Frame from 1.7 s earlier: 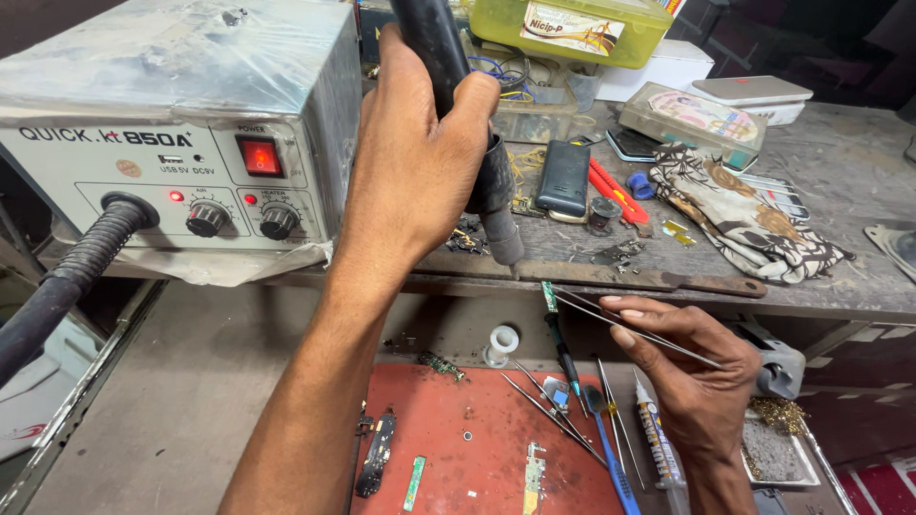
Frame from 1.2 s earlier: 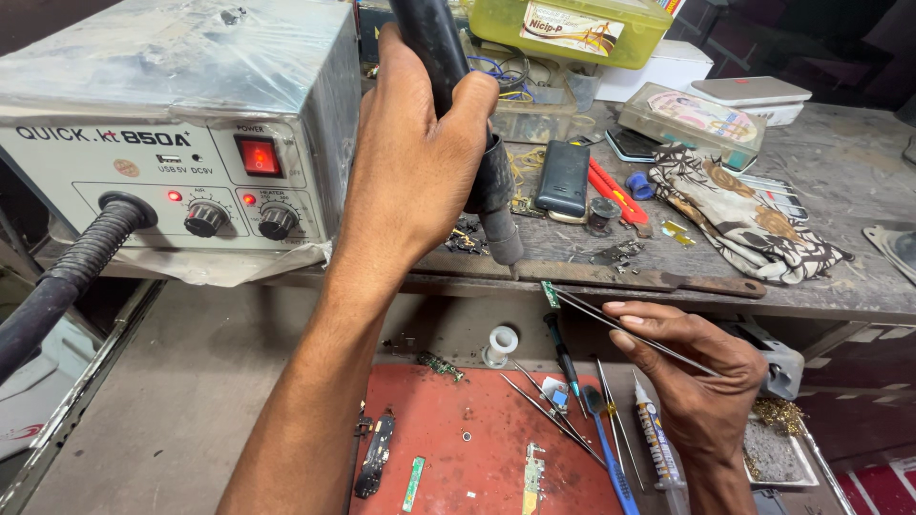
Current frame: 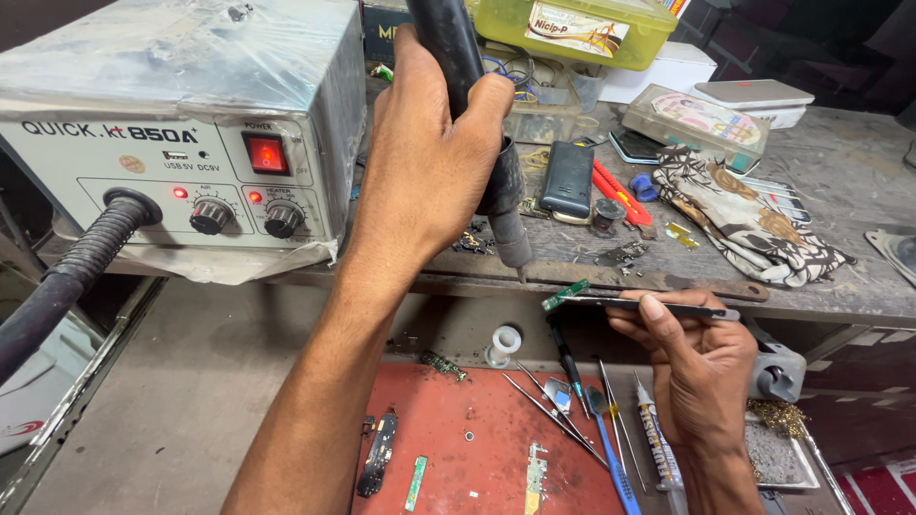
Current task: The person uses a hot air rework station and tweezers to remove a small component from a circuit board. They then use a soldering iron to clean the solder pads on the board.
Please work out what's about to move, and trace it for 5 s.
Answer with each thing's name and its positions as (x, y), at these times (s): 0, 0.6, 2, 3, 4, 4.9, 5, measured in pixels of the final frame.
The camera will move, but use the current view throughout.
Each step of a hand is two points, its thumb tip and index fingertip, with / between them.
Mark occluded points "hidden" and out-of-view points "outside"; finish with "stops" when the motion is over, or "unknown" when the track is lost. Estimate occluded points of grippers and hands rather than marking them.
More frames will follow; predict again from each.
long metal tweezers: (648, 306) (625, 305) (634, 302) (635, 286) (660, 265) (582, 311) (583, 311)
small green circuit board: (564, 295) (547, 300) (552, 286) (559, 273) stops
right hand: (650, 304)/(648, 301) (632, 301)/(624, 300) (636, 299)/(635, 296) (636, 281)/(638, 271) (680, 252)/(634, 249) (554, 294)/(574, 299) (557, 294)/(579, 312)

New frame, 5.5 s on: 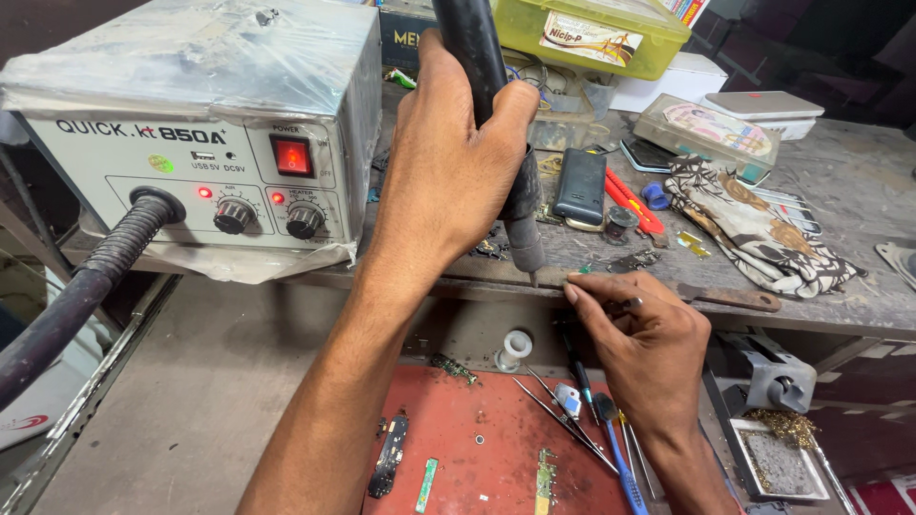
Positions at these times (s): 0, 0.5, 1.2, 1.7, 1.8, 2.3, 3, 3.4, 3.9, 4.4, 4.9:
black hot air gun: (498, 129) (498, 129) (497, 130) (499, 131) (499, 133) (503, 134) (506, 137) (512, 138) (520, 143) (522, 144) (528, 143)
long metal tweezers: (607, 313) (615, 334) (605, 339) (605, 328) (606, 325) (590, 343) (586, 339) (610, 340) (570, 410) (663, 363) (678, 296)
small green circuit board: (578, 275) (570, 295) (559, 304) stops
left hand: (518, 85)/(479, 64) (516, 82)/(477, 62) (517, 84)/(477, 64) (518, 86)/(480, 70) (521, 87)/(483, 69) (527, 90)/(487, 77) (531, 92)/(489, 78) (537, 100)/(494, 84) (547, 103)/(500, 87) (550, 105)/(504, 90) (554, 107)/(512, 91)
right hand: (575, 291)/(579, 273) (588, 320)/(586, 298) (575, 329)/(573, 305) (574, 321)/(579, 291) (574, 320)/(580, 283) (568, 324)/(583, 264) (568, 320)/(575, 273) (594, 334)/(602, 274) (553, 423)/(558, 401) (625, 384)/(622, 357) (661, 305)/(667, 285)

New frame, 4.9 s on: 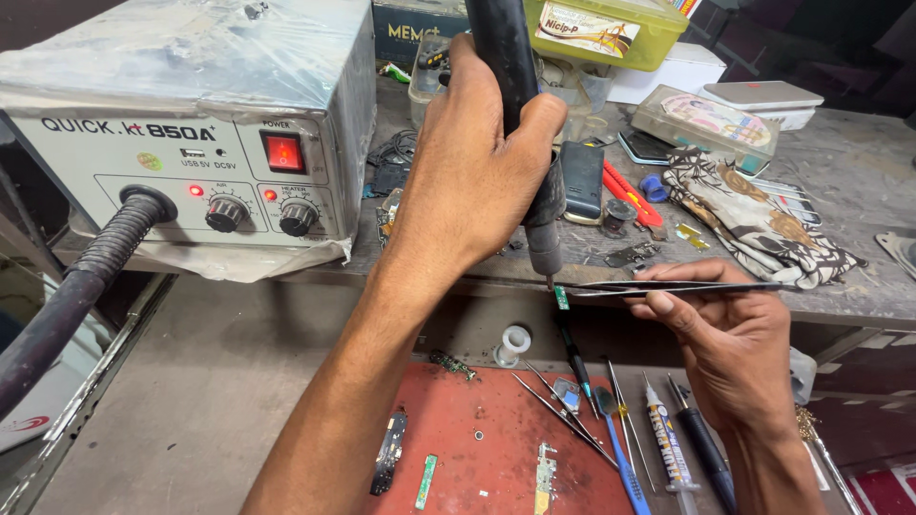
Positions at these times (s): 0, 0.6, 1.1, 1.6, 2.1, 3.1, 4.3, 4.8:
black hot air gun: (521, 133) (535, 138) (543, 141) (534, 141) (539, 142) (543, 141) (538, 132) (537, 131)
long metal tweezers: (676, 288) (668, 299) (662, 305) stops
left hand: (547, 96)/(504, 79) (560, 112)/(518, 68) (571, 117)/(524, 77) (561, 117)/(517, 86) (568, 118)/(523, 81) (570, 120)/(524, 82) (571, 118)/(526, 86) (567, 114)/(515, 76)
right hand: (658, 296)/(665, 276) (652, 311)/(667, 292) (644, 315)/(659, 297) (640, 316)/(656, 300) stops

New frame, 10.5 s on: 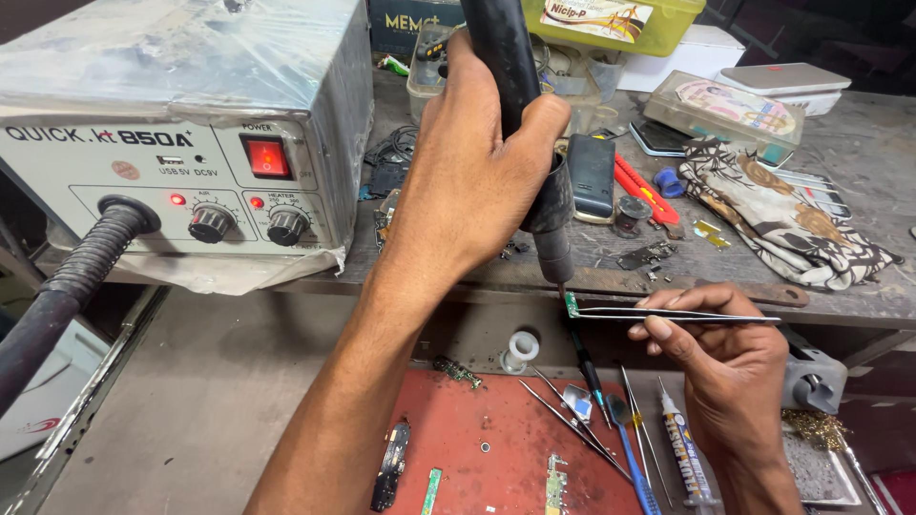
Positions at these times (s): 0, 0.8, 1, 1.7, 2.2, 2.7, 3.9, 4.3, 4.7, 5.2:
long metal tweezers: (677, 315) (681, 314) (710, 307) (770, 305) (772, 306) (699, 314) (684, 313) stops
left hand: (549, 99)/(507, 72) (560, 103)/(516, 57) (558, 101)/(519, 60) (556, 99)/(511, 69) (555, 97)/(510, 63) (556, 99)/(512, 66) (554, 105)/(511, 81) (548, 104)/(506, 66) (550, 105)/(508, 81) (553, 103)/(507, 80)
right hand: (656, 324)/(674, 308) (662, 324)/(677, 308) (692, 314)/(707, 300) (747, 305)/(761, 303) (748, 305)/(762, 302) (684, 321)/(699, 302) (668, 319)/(680, 306) (663, 320)/(677, 305) stops

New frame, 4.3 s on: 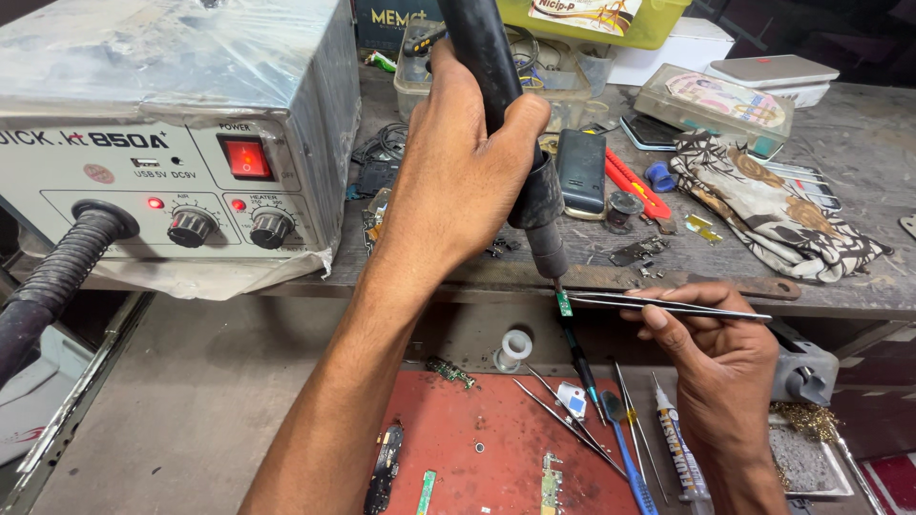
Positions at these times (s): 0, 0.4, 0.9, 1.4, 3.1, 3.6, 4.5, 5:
left hand: (532, 96)/(489, 59) (534, 97)/(491, 74) stops

